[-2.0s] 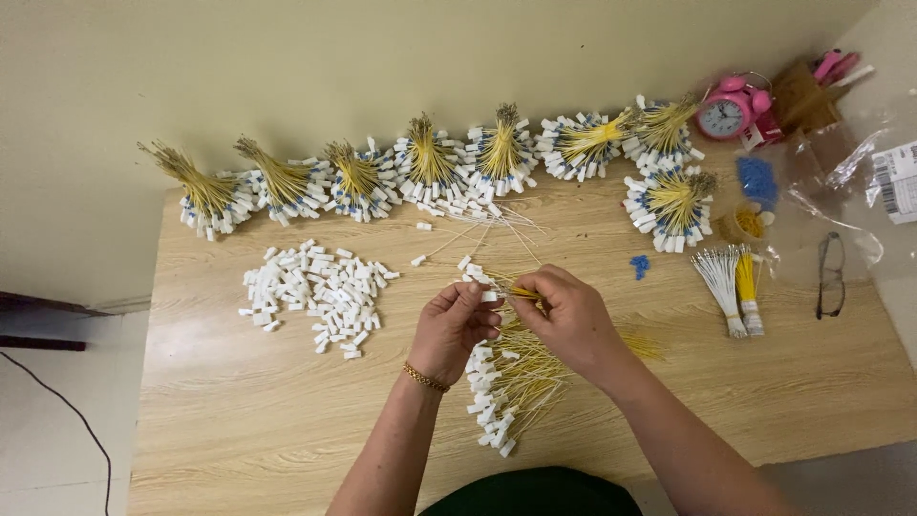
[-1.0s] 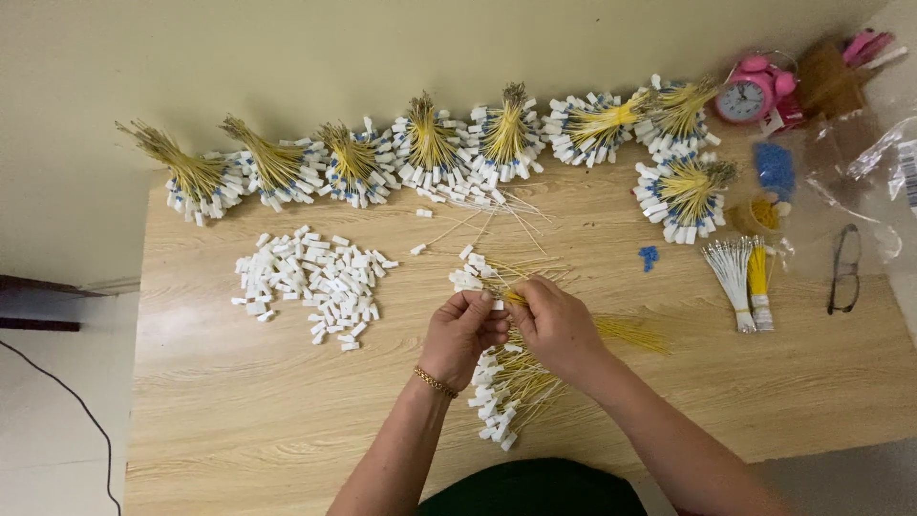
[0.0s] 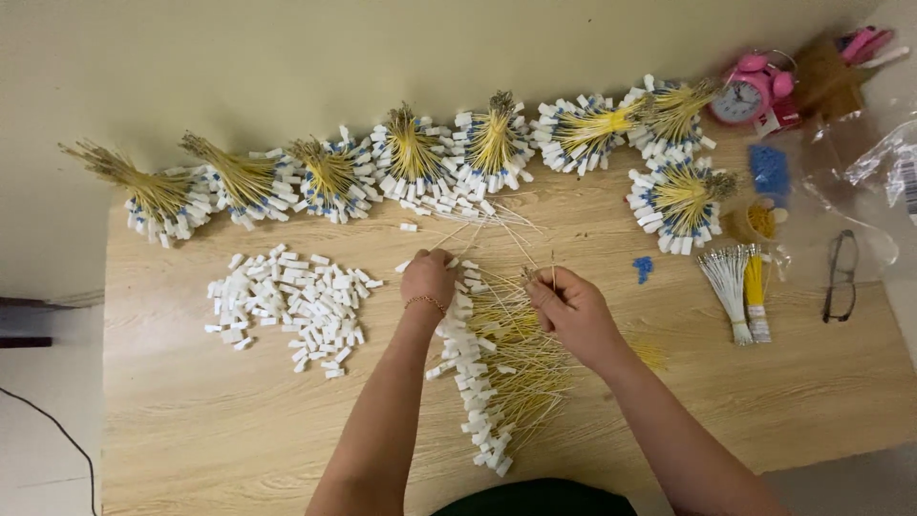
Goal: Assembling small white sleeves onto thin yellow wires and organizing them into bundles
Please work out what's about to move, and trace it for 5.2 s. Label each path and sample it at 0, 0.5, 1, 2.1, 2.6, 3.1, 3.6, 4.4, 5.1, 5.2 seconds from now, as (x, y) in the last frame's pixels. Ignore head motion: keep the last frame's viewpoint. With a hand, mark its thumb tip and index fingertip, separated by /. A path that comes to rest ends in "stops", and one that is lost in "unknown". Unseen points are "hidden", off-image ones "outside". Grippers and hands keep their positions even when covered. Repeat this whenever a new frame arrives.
bunch of thin yellow wires: (542, 284) (526, 291) (522, 313) (529, 332) (529, 329) (532, 335) (525, 332) (509, 323) (524, 282) (524, 285)
white wire with white sleeve: (450, 262) (451, 268) (494, 310) (495, 326) (490, 320) (485, 332) (485, 334) (483, 329) hidden hidden
left hand: (458, 271)/(452, 262) (446, 274)/(451, 265) (490, 316)/(494, 307) (490, 328)/(494, 326) (489, 327)/(490, 329) (472, 316)/(486, 324) (471, 316)/(484, 326) (475, 314)/(477, 323) (412, 275)/(407, 266) (412, 275)/(406, 269)
right hand: (532, 285)/(529, 293) (517, 291)/(509, 299) (521, 316)/(516, 321) (513, 344)/(511, 343) (513, 336)/(514, 338) (512, 346)/(514, 342) (514, 341)/(513, 332) (500, 329)/(499, 324) (524, 287)/(519, 291) (520, 287)/(513, 296)

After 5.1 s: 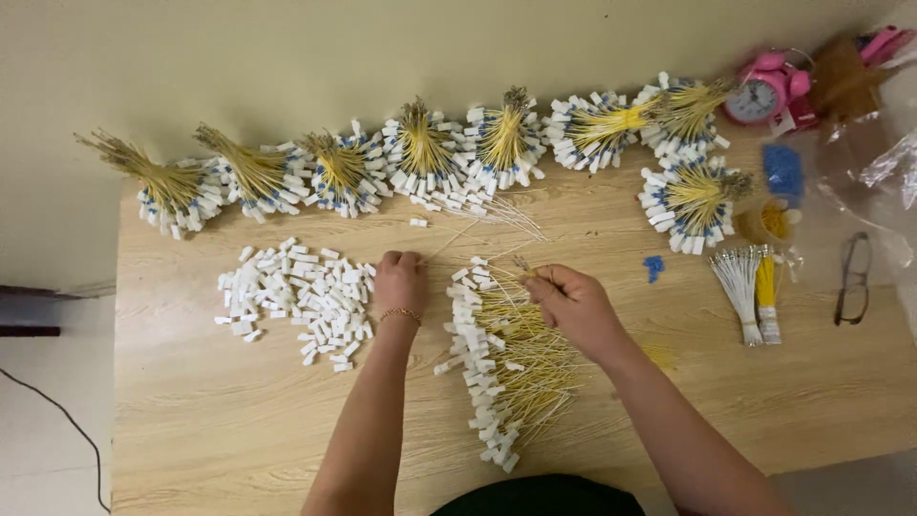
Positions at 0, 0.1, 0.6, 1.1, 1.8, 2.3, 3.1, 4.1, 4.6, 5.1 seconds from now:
bunch of thin yellow wires: (536, 277) (537, 280) (528, 300) (534, 330) (540, 324) (541, 330) (535, 340) (575, 266) (544, 258) (528, 284)
white wire with white sleeve: (420, 262) (420, 263) (467, 296) (503, 327) (510, 330) (491, 327) (505, 338) (494, 314) hidden hidden
white wire with white sleeve: (418, 222) (418, 222) (418, 222) (418, 222) (418, 222) (418, 222) (418, 222) (418, 222) (423, 225) (470, 271)
left hand: (421, 270)/(417, 261) (422, 270)/(416, 263) (467, 296)/(470, 288) (495, 320)/(497, 317) (507, 322)/(508, 321) (481, 311)/(493, 309) (499, 324)/(505, 321) (493, 317)/(491, 314) (423, 234)/(423, 223) (475, 278)/(473, 265)
right hand: (536, 282)/(531, 286) (533, 281)/(525, 290) (519, 302)/(513, 307) (526, 333)/(519, 334) (529, 332)/(527, 332) (521, 334)/(527, 324) (515, 340)/(515, 334) (571, 267)/(560, 263) (543, 260)/(533, 266) (513, 285)/(510, 283)

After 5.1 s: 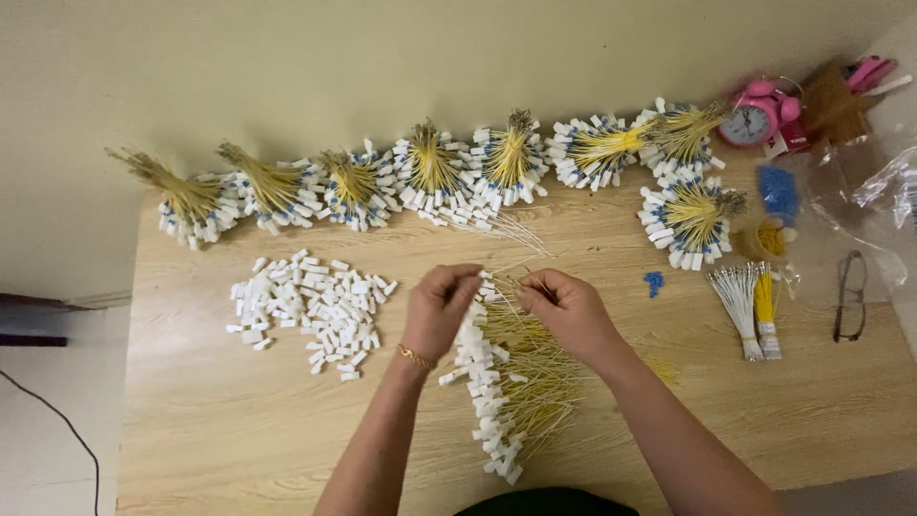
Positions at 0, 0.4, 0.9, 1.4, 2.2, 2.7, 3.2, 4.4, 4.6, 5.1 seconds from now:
bunch of thin yellow wires: (536, 290) (541, 314) (562, 327) (562, 337) (560, 336) (562, 332) (553, 341) (557, 245) (534, 228) (511, 267)
white wire with white sleeve: (480, 277) (513, 316) (502, 327) (522, 330) (505, 332) (515, 330) (521, 341) hidden hidden hidden
left hand: (484, 283)/(483, 271) (508, 317)/(506, 313) (511, 326)/(505, 314) (515, 327)/(516, 326) (511, 329)/(506, 318) (504, 327)/(511, 311) (504, 331)/(514, 316) (466, 283)/(467, 274) (479, 271)/(485, 259) (466, 298)/(470, 283)
right hand: (522, 290)/(519, 288) (529, 320)/(526, 320) (542, 335)/(543, 333) (542, 346)/(538, 344) (540, 345)/(538, 347) (544, 340)/(549, 339) (535, 337)/(530, 331) (555, 246)/(552, 262) (525, 236)/(529, 233) (507, 280)/(513, 274)

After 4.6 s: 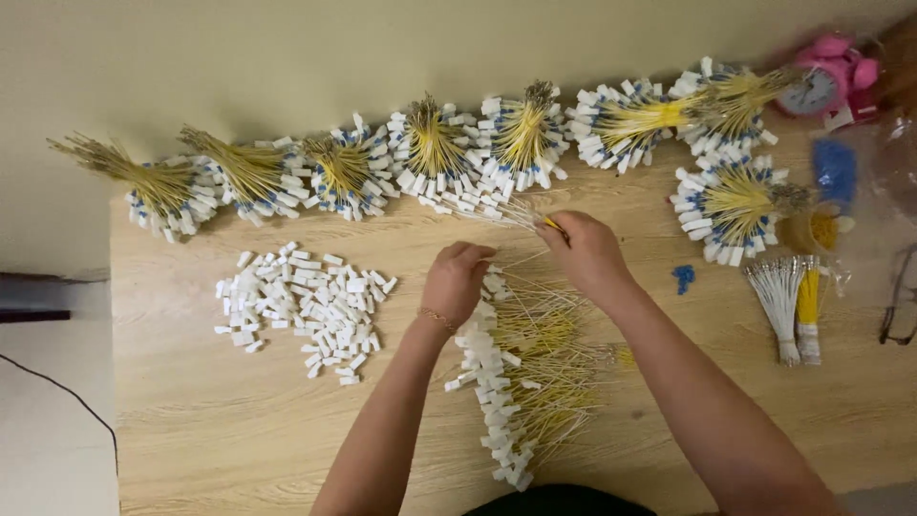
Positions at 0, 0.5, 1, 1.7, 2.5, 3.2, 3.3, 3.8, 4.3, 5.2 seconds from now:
bunch of thin yellow wires: (550, 224) (521, 260) (526, 262) (548, 325) (574, 356) (576, 359) (575, 359) (570, 371) (562, 365) (527, 362)
white wire with white sleeve: hidden (472, 281) (472, 276) (515, 320) (532, 347) (515, 346) (516, 347) (518, 358) (521, 362) (517, 366)
left hand: (486, 265)/(493, 253) (472, 292)/(475, 276) (474, 286)/(468, 275) (508, 321)/(510, 314) (526, 349)/(528, 350) (508, 350)/(514, 326) (509, 351)/(515, 327) (503, 347)/(507, 327) (514, 361)/(514, 340) (510, 366)/(514, 357)
right hand: (539, 233)/(544, 228) (517, 275)/(524, 268) (514, 271)/(520, 264) (529, 329)/(527, 330) (550, 364)/(549, 356) (550, 368)/(551, 362) (552, 369)/(552, 361) (544, 376)/(545, 366) (548, 373)/(547, 365) (532, 370)/(534, 367)

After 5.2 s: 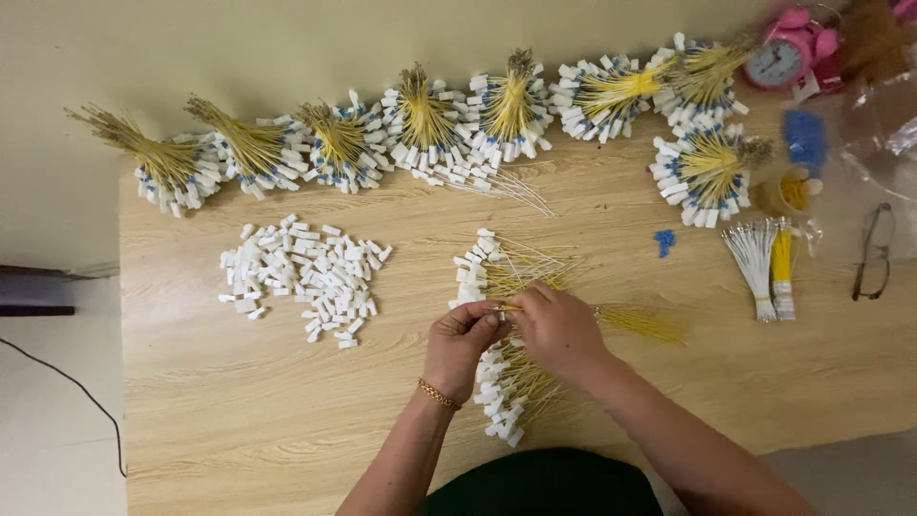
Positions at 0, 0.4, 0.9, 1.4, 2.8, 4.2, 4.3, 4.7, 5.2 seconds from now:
bunch of thin yellow wires: (510, 308) (516, 238) (505, 244) (509, 170) (545, 251) (543, 292) (542, 295) (543, 296) (538, 286)
bunch of white wires with sleeves: (483, 182) (483, 182) (480, 177) (470, 185) (476, 208) stops
white wire with white sleeve: hidden hidden hidden hidden (455, 223) (490, 282) (493, 285) (498, 289) (492, 284)
left hand: (495, 317)/(499, 308) (495, 288)/(495, 275) (453, 193)/(459, 181) (475, 211)/(476, 207) (457, 233)/(454, 221) (473, 281)/(487, 270) stops
right hand: (514, 314)/(517, 313) (511, 235)/(508, 244) (495, 241)/(496, 253) (502, 183)/(502, 164) (528, 247)/(524, 243) (526, 292)/(526, 287) (525, 294)/(523, 289) (526, 296)/(524, 292) (524, 288)/(524, 284)

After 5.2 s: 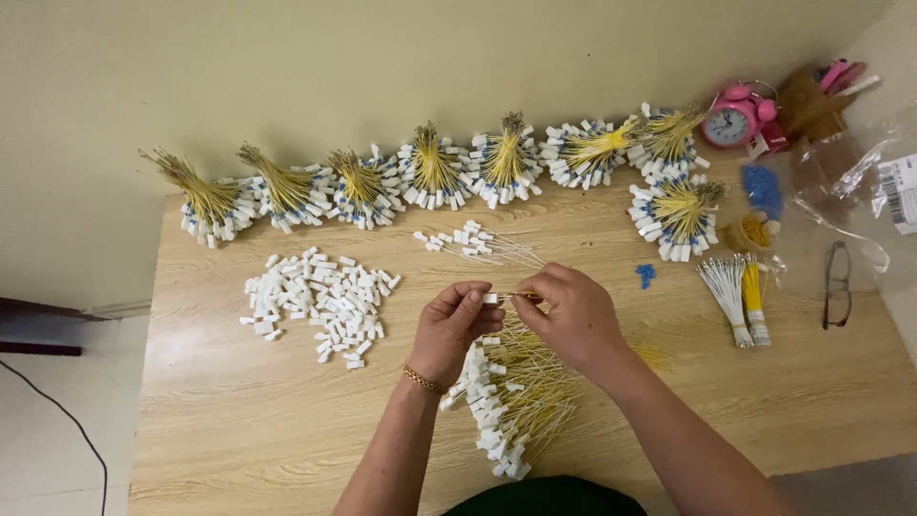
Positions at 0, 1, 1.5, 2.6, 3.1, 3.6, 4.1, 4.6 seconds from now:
bunch of thin yellow wires: (529, 297) (521, 312) (529, 321) (519, 292) (534, 298) (532, 306) (523, 304) (535, 302)
white wire with white sleeve: (490, 298) (502, 314) hidden hidden hidden hidden hidden hidden
white wire with white sleeve: hidden hidden (464, 255) (499, 294) (492, 301) (502, 310) (503, 309) hidden
left hand: (476, 294)/(487, 288) (491, 313)/(499, 309) (468, 262)/(466, 254) (492, 294)/(497, 292) (482, 296)/(486, 292) (490, 301)/(496, 299) (491, 304)/(494, 303) (490, 299)/(484, 300)
right hand: (517, 299)/(518, 296) (515, 312)/(514, 313) (522, 330)/(529, 336) (514, 290)/(513, 299) (517, 300)/(516, 300) (518, 309)/(521, 309) (516, 307)/(518, 314) (530, 298)/(525, 306)

